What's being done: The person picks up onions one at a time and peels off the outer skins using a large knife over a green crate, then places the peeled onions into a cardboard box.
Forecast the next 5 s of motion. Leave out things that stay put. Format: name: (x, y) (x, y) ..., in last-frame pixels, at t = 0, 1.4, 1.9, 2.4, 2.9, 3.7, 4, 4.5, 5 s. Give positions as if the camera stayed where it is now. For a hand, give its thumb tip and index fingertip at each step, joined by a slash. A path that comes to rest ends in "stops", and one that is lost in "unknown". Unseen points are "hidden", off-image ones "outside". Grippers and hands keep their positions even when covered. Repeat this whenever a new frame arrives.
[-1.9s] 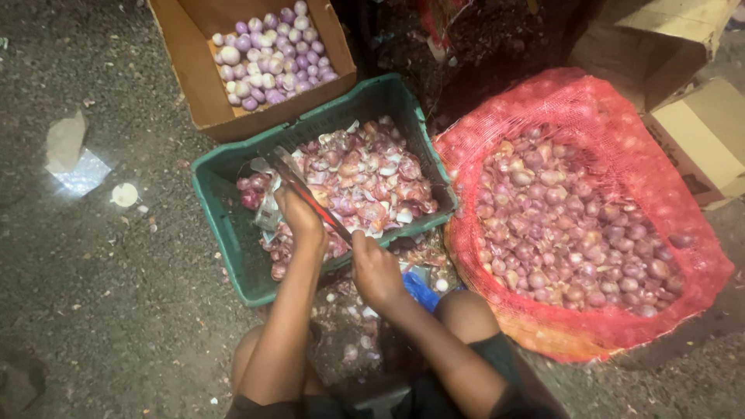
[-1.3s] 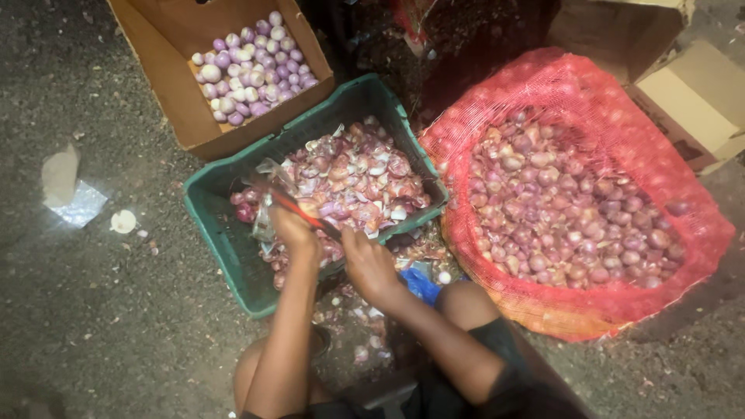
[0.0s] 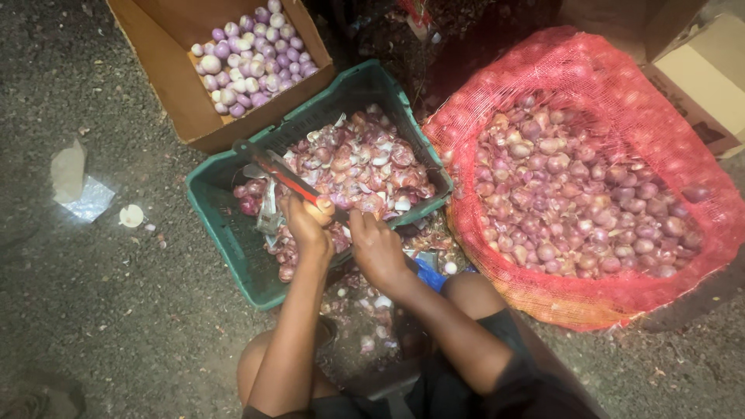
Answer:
large knife with red-streaked blade: (298, 186) (356, 210) (367, 180) (367, 178) (350, 192) (325, 198) (330, 195) (328, 224) (308, 215)
small red onion: (319, 209) (303, 205) (337, 212) (339, 217) (343, 216) (307, 203) (315, 203) (302, 203) (306, 203)
left hand: (294, 193)/(299, 192) (283, 184)/(292, 181) (328, 192)/(318, 198) (330, 201)/(338, 203) (332, 198)/(338, 200) (279, 180)/(306, 178) (289, 177)/(303, 172) (280, 186)/(300, 184) (288, 188)/(297, 187)
right hand: (363, 231)/(358, 220) (354, 224)/(351, 236) (343, 233)/(353, 209) (343, 229)/(352, 203) (343, 224)/(351, 207) (346, 238)/(343, 229) (346, 231)/(341, 227) (345, 242)/(345, 231) (351, 244)/(342, 225)

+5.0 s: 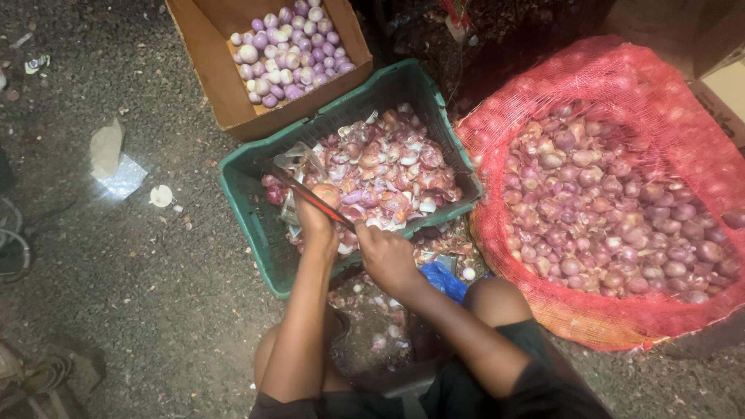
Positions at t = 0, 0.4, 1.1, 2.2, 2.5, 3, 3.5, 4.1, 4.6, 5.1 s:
large knife with red-streaked blade: (327, 209) (328, 207) (326, 205) (331, 220) (332, 218) (349, 207) (351, 189) (388, 155) (401, 153) (403, 183)
small red onion: (325, 198) (315, 193) (337, 208) (313, 206) (312, 205) (342, 213) (360, 218) hidden hidden hidden
left hand: (307, 182)/(316, 181) (298, 180)/(314, 188) (312, 187)/(324, 193) (287, 194)/(309, 197) (288, 190)/(305, 191) (326, 205)/(329, 204) (336, 196)/(340, 200) (352, 191)/(343, 194) (345, 184)/(342, 184) (334, 179)/(336, 180)
right hand: (368, 241)/(360, 222) (374, 247)/(365, 222) (372, 241)/(366, 218) (375, 244)/(367, 223) (374, 243)/(368, 223) (379, 234)/(376, 220) (386, 225)/(384, 211) (385, 178)/(393, 173) (401, 184)/(408, 178) (390, 210)/(394, 208)

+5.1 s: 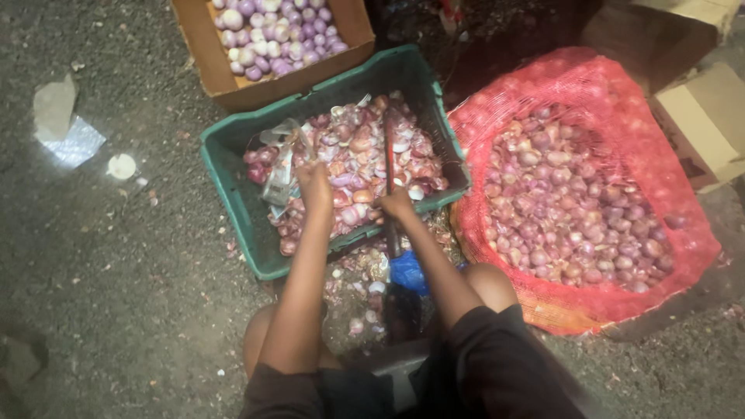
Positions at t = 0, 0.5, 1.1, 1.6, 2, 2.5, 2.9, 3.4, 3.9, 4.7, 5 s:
large knife with red-streaked blade: (389, 177) (364, 186) (366, 183) (370, 209) (357, 190) (318, 184) (321, 185) (367, 188) (348, 191) (382, 171) (364, 170)
small red onion: hidden hidden (343, 201) (341, 223) (337, 206) (323, 196) (316, 195) (322, 197) (334, 204) (319, 208) (326, 206)
left hand: (324, 167)/(324, 168) (336, 189)/(341, 192) (326, 174)/(335, 170) (327, 185)/(337, 183) (314, 184)/(327, 185) (303, 177)/(309, 185) (293, 169)/(303, 184) (296, 167)/(306, 176) (319, 168)/(321, 182) (306, 167)/(319, 178) (313, 170)/(322, 181)
right hand: (374, 203)/(378, 201) (342, 191)/(341, 192) (357, 212)/(361, 205) (356, 239)/(355, 209) (357, 213)/(365, 201) (341, 220)/(339, 208) (343, 226)/(345, 218) (348, 218)/(349, 215) (338, 217)/(343, 207) (356, 203)/(362, 197) (337, 211)/(339, 194)

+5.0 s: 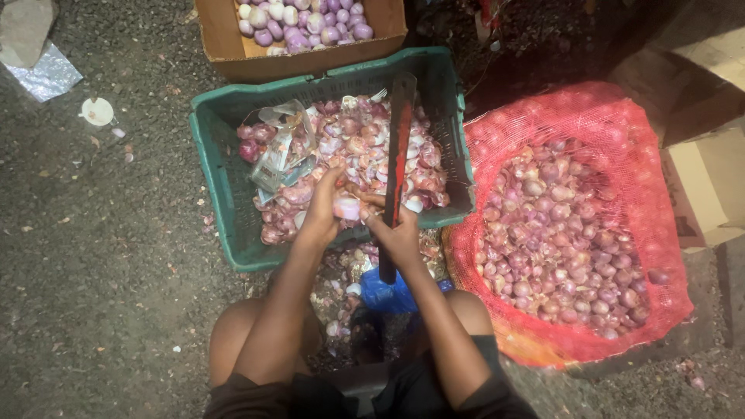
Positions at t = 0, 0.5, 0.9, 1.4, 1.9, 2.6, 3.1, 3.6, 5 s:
large knife with red-streaked blade: (396, 180) (369, 181) (370, 201) (395, 189) (367, 189) (387, 195) (379, 192) (391, 191) (405, 198)
small red onion: (347, 207) (353, 211) (356, 216) (350, 215) (350, 213) (359, 228) (355, 224) (347, 214) (339, 47)
left hand: (338, 166)/(345, 179) (341, 174)/(345, 188) (345, 175)/(343, 194) (340, 175)/(348, 181) (337, 177)/(344, 188) (346, 185)/(353, 196) (345, 184)/(344, 197) (332, 177)/(331, 181) (261, 128)/(273, 94)
right hand: (361, 217)/(364, 199) (359, 224)/(366, 209) (362, 226)/(367, 217) (373, 213)/(376, 195) (354, 229)/(360, 202) (372, 232)/(368, 222) (367, 226)/(366, 220) (374, 213)/(378, 199) (385, 205)/(386, 192)

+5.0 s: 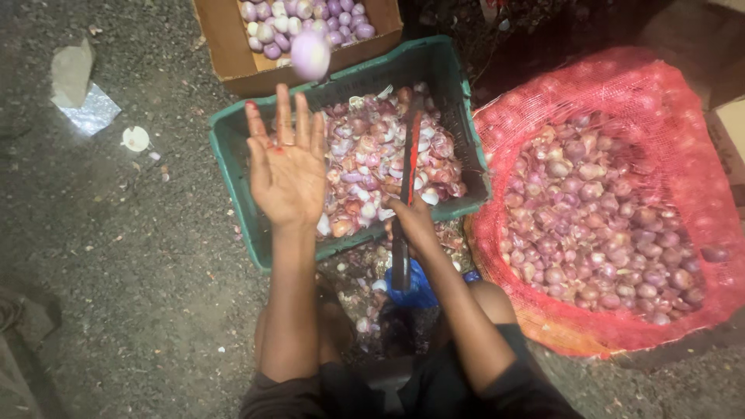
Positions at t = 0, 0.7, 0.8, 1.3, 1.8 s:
large knife with red-streaked blade: (407, 192) (417, 185) stops
left hand: (247, 143)/(254, 109) (352, 211)/(345, 205) (348, 200)/(342, 193) (366, 132)/(358, 119) (363, 139)/(355, 124)
right hand: (387, 201)/(388, 188) (401, 197)/(401, 187) (402, 198)/(401, 186) (403, 195)/(405, 187) (402, 194)/(404, 180)

